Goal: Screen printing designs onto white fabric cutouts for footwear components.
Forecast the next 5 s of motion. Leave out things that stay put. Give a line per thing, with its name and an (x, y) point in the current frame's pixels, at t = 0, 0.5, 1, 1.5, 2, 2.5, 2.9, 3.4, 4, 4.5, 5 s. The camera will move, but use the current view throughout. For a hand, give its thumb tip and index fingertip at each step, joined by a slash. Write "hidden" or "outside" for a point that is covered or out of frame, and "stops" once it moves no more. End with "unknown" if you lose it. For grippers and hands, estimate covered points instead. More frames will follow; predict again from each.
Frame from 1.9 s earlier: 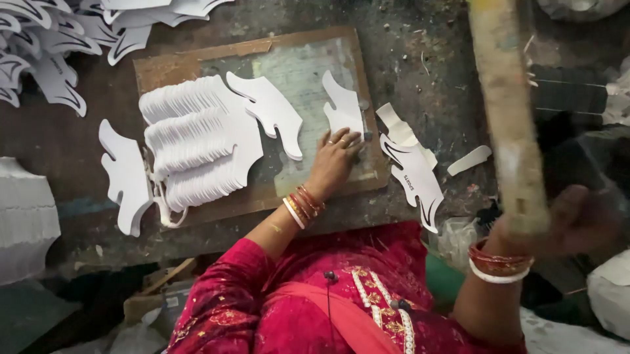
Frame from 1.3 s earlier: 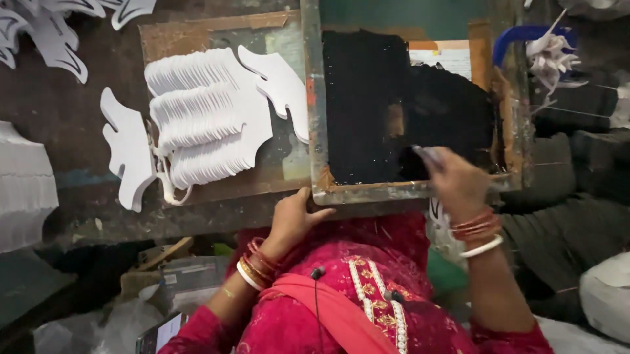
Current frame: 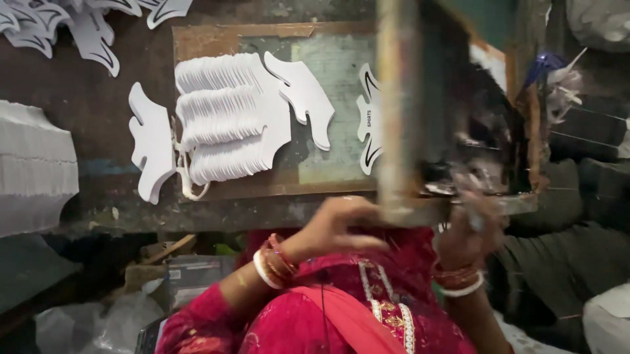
wooden screen printing frame: (455, 103) (568, 111) (574, 108) (573, 105) (574, 115) (574, 126) (528, 113) (427, 95) (433, 94) (552, 101) (581, 114)
small flat squeegee: (467, 187) hidden hidden hidden hidden hidden (585, 181) (375, 106) (383, 189) (606, 170) hidden
white fabric cutout: (305, 94) (305, 94) (305, 94) (301, 88) (361, 109) (375, 107) (375, 110) (375, 110) (375, 110) (375, 110) hidden
left hand: (380, 239)/(377, 215) (366, 96)/(364, 96) (359, 100)/(358, 95) (335, 111)/(322, 92) (368, 152)/(364, 148) (373, 157)/(386, 142) (382, 174)/(391, 165) (337, 216)/(321, 207) (346, 225)/(337, 208) (353, 97)/(349, 91) (319, 121)/(311, 109)
right hand: (466, 201)/(472, 192) (608, 236)/outside (571, 211)/(602, 227) (590, 188)/(609, 176) (590, 209)/(629, 218) (613, 234)/outside (577, 203)/(589, 199) (373, 120)/(367, 110) (394, 215)/(380, 195) (576, 212)/(604, 212) (585, 215)/(608, 197)

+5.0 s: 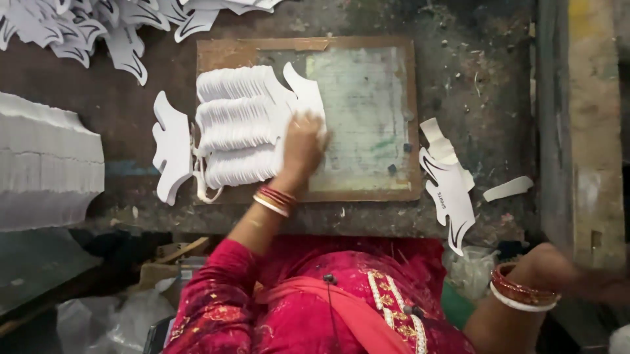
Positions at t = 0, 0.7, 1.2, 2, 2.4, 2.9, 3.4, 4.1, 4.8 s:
wooden screen printing frame: (585, 128) (578, 134) (528, 120) (434, 101) (446, 101) (548, 110) (564, 103) (593, 133) (581, 132)
small flat squeegee: hidden hidden (572, 189) (372, 122) (405, 190) (602, 180) hidden hidden hidden
white fabric cutout: (307, 106) (382, 119) (382, 121) hidden hidden (382, 124) (384, 122) hidden hidden
white fabric cutout: hidden hidden hidden hidden hidden hidden hidden (369, 123) (348, 107)
white fabric cutout: hidden hidden hidden hidden hidden hidden hidden (335, 131) (294, 109)
left hand: (327, 132)/(320, 120) (382, 165)/(395, 151) (388, 183)/(395, 178) (338, 221)/(321, 212) (364, 236)/(357, 217) (361, 102)/(359, 97) (369, 102)/(365, 102) (370, 169)/(379, 154) (357, 146)/(368, 129)
right hand: (591, 229)/(614, 211) (605, 252)/outside (571, 220)/(582, 215) (375, 134)/(369, 127) (414, 210)/(414, 199) (605, 224)/outside (593, 210)/(626, 198) (584, 215)/(629, 217) outside

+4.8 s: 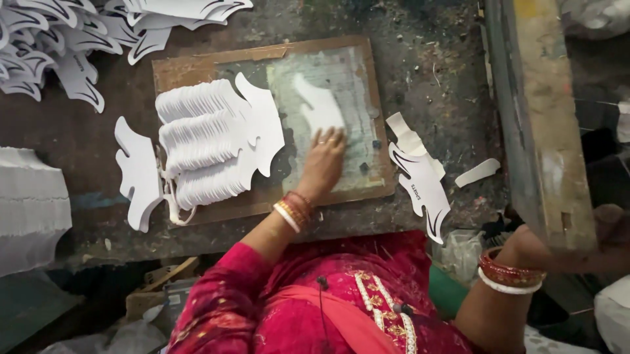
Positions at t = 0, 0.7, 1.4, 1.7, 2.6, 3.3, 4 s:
wooden screen printing frame: (541, 118) (540, 123) (408, 115) (406, 108) (417, 112) (534, 103) (555, 120)
small flat squeegee: hidden hidden (423, 173) (348, 136) (418, 187) hidden hidden
white fabric cutout: (322, 112) (356, 114) hidden hidden (338, 133) (219, 37) hidden
white fabric cutout: (264, 120) (264, 120) (264, 120) (264, 120) (264, 120) (264, 120) (361, 91)
left hand: (334, 150)/(343, 132) (364, 162)/(375, 146) (332, 229)/(314, 220) (330, 226)/(310, 219) (366, 249)/(370, 217) (253, 71)/(242, 60) (368, 135)/(375, 123)
right hand: (606, 221)/(607, 217) (604, 213)/(620, 214) (417, 178)/(419, 169) (341, 140)/(344, 133) (425, 200)/(425, 188) (543, 194)/(584, 197) (587, 212)/outside

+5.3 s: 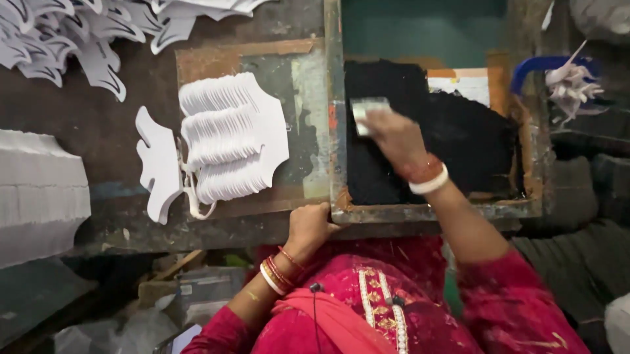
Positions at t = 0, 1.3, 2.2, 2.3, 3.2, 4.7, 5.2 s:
wooden screen printing frame: (435, 98) (566, 116) (579, 128) (576, 129) (528, 116) (427, 99) (426, 100)
small flat squeegee: (370, 114) hidden hidden hidden (587, 190) (398, 67) (371, 178)
white fabric cutout: hidden (263, 129) (375, 115) (375, 114) (377, 110) hidden hidden
left hand: (341, 224)/(326, 216) (262, 107)/(246, 85) (384, 165)/(391, 154) (385, 162)/(392, 152) (384, 156)/(394, 147) (339, 224)/(325, 215) (343, 224)/(328, 212)
right hand: (371, 129)/(362, 121) (571, 208)/(611, 207) outside (614, 235)/outside (584, 213)/(596, 207) (400, 69)/(402, 63) (379, 184)/(377, 171)

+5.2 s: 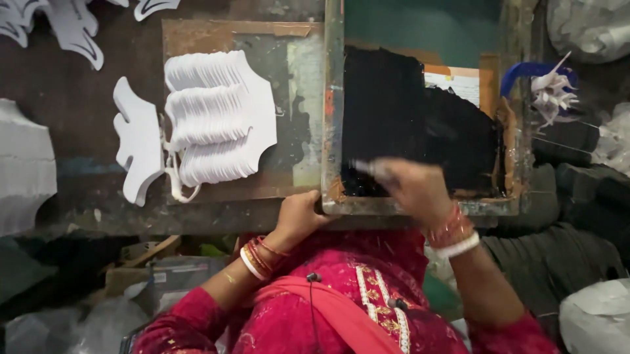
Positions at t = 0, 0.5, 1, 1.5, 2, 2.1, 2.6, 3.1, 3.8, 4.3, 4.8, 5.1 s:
wooden screen printing frame: (429, 93) (425, 97) (428, 105) (537, 112) (552, 98) (549, 105) (556, 117) (551, 124) (425, 91) (425, 91) (540, 110) (561, 115)
small flat squeegee: (370, 170) (365, 99) (408, 178) (587, 185) (598, 189) (600, 189) (612, 194) (609, 191) (366, 127) (365, 180) (584, 179) (618, 176)
white fabric cutout: hidden hidden hidden (374, 115) outside hidden hidden hidden hidden hidden hidden hidden
white fabric cutout: hidden hidden hidden hidden hidden (253, 103) (366, 69) (371, 107) hidden hidden (380, 115) (375, 93)
left hand: (338, 216)/(322, 204) (338, 218)/(318, 212) (340, 220)/(324, 211) (354, 105)/(346, 102) (248, 59)/(231, 44) (259, 123)/(256, 114) (376, 123)/(387, 102) (375, 154)/(385, 138) (335, 214)/(313, 206) (331, 219)/(313, 207) (360, 156)/(366, 142) (359, 85)/(355, 81)
right hand: (379, 177)/(376, 163) (373, 104)/(362, 91) (416, 194)/(418, 180) (582, 229)/(598, 226) (573, 216)/(596, 214) (566, 215)/(589, 212) (584, 236)/(615, 236) (603, 234)/(620, 228) (371, 142)/(363, 130) (369, 196)/(356, 186) (575, 221)/(600, 217) (613, 223)/outside

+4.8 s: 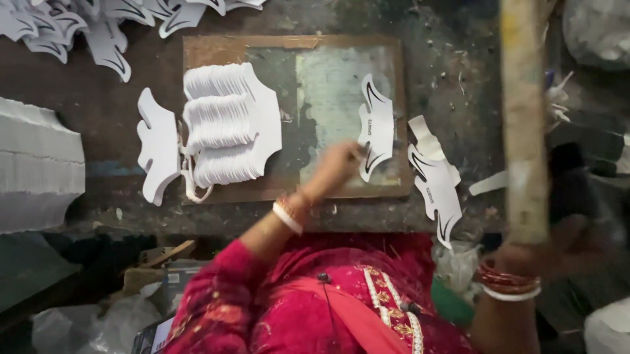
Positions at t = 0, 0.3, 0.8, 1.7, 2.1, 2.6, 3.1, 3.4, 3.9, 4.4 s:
wooden screen printing frame: (527, 118) (544, 121) (566, 130) (541, 130) (429, 111) (416, 109) (415, 104) (420, 104) (498, 112) (538, 106)
small flat squeegee: (573, 182) (601, 177) (599, 180) (597, 185) (407, 181) (360, 129) (361, 164) (401, 187) (545, 186) hidden
white fabric cutout: (377, 126) (372, 106) hidden hidden hidden hidden hidden hidden hidden hidden
white fabric cutout: hidden hidden (326, 141) (368, 115) hidden hidden hidden hidden (374, 128) hidden
left hand: (359, 165)/(364, 151) (357, 99)/(353, 96) (326, 189)/(336, 168) (377, 165)/(384, 152) (340, 211)/(335, 206) (330, 223)/(311, 219) (333, 229)/(314, 223) (339, 226)/(320, 221) (351, 127)/(342, 117) (259, 106)/(246, 83)
right hand: (567, 222)/(591, 218) (600, 221)/outside (565, 225)/(589, 234) (595, 222)/(618, 223) (418, 193)/(418, 181) (356, 130)/(360, 121) (368, 174)/(357, 167) (410, 201)/(408, 188) (543, 219)/(564, 212) (589, 226)/(598, 221)

